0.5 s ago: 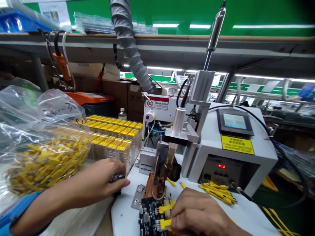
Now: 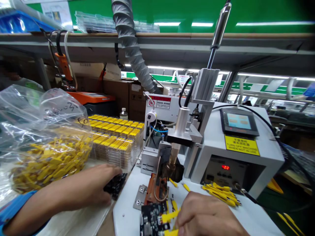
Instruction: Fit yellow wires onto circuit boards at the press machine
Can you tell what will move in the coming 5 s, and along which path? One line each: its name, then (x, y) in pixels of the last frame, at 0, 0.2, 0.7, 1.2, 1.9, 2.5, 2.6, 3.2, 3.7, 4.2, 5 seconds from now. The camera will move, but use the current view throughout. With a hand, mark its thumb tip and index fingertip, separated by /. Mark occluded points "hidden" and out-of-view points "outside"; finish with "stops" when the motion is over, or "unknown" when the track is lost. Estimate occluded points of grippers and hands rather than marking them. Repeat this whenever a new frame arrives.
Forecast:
black circuit board: (116, 185) (115, 185) (117, 184) (110, 188) (145, 188) (156, 192) (157, 191) (158, 190) (158, 192) (159, 201) (158, 200)
yellow flat wire: hidden hidden (186, 186) (182, 192) (181, 190) (180, 183) (179, 184) (178, 185) (177, 185) (174, 188) (170, 193)
left hand: (105, 194)/(123, 177) (100, 191)/(123, 176) (100, 192)/(124, 172) (92, 193)/(120, 171) (139, 197)/(152, 167) (154, 199)/(160, 169) (155, 200)/(161, 170) (147, 197)/(157, 195) (139, 184)/(149, 177) (160, 215)/(167, 188) (157, 212)/(164, 185)

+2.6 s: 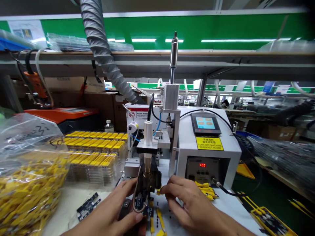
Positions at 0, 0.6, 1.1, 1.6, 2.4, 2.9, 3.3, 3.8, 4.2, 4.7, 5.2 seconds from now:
black circuit board: (139, 204) (140, 203) (141, 205) (139, 214) stops
yellow flat wire: (159, 191) (159, 192) (157, 193) (154, 197) (151, 202) (150, 202) (150, 202) (150, 202) (150, 202) (150, 202) (157, 202)
left hand: (138, 214)/(144, 181) (129, 212)/(139, 208) (121, 201)/(131, 190) (139, 228)/(147, 198) (138, 226)/(145, 196) (137, 227)/(145, 196) (137, 225)/(145, 195) (137, 228)/(143, 197) (137, 227)/(143, 197) (137, 226)/(144, 196) (132, 228)/(138, 193)
right hand: (170, 198)/(159, 197) (170, 197)/(160, 198) (168, 195)/(159, 199) (166, 198)/(160, 203) (167, 205)/(152, 207) (167, 206)/(152, 207) (165, 206)/(152, 208) (166, 206)/(153, 209) (166, 205)/(153, 209) (164, 204)/(151, 208) (171, 181)/(167, 188)

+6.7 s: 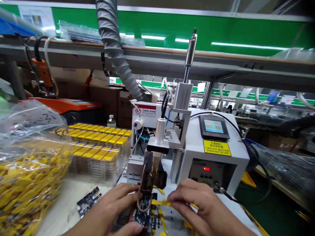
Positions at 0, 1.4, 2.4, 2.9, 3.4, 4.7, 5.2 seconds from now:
black circuit board: (142, 213) (145, 203) (145, 199) stops
yellow flat wire: (176, 203) (155, 203) stops
left hand: (140, 226)/(146, 197) (144, 219)/(152, 206) (137, 211)/(154, 208) (139, 210)/(157, 202) (139, 210)/(156, 201) (145, 213)/(157, 206) (145, 213)/(154, 209)
right hand: (176, 202)/(167, 206) (164, 209)/(156, 206) (166, 210)/(155, 208) stops

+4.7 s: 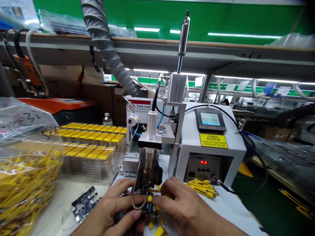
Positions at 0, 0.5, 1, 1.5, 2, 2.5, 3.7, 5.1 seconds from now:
left hand: (140, 210)/(152, 203) (140, 211)/(150, 206) (138, 210)/(151, 203) (136, 210)/(149, 205) (133, 211)/(151, 199) (134, 211)/(144, 193) (131, 212)/(146, 204) (132, 210)/(147, 194)

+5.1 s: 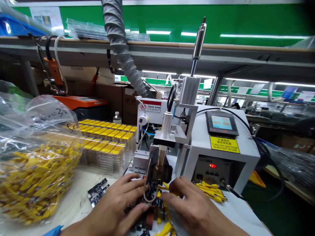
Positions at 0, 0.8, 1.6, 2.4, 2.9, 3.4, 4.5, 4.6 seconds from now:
black circuit board: (98, 192) (98, 192) (98, 192) (98, 192) (103, 195) hidden (148, 202) (148, 202)
yellow flat wire: hidden hidden hidden hidden hidden (167, 218) (160, 195) (160, 195)
left hand: (142, 202)/(157, 189) (141, 205)/(156, 192) (143, 205)/(154, 187) (143, 203)/(155, 182) (110, 183)/(108, 186) unknown

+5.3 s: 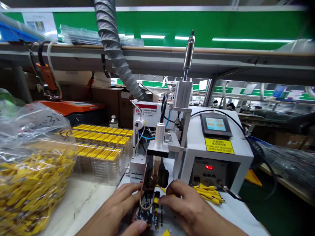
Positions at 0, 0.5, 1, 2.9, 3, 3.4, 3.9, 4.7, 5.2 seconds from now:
black circuit board: (146, 211) (145, 210) (145, 210) hidden hidden (144, 211) (147, 199) (146, 200) (149, 198)
yellow flat wire: (157, 201) (157, 200) (158, 200) (166, 201) stops
yellow flat wire: hidden hidden hidden (195, 191) (195, 191) (179, 186) (160, 202) (157, 200) (157, 200)
right hand: (169, 206)/(157, 205) (171, 206)/(158, 207) (171, 206)/(158, 206) (204, 192)/(200, 196) (205, 192)/(200, 197) (189, 192)/(183, 196) (167, 202)/(159, 205) (170, 205)/(156, 202) (170, 205)/(156, 204)

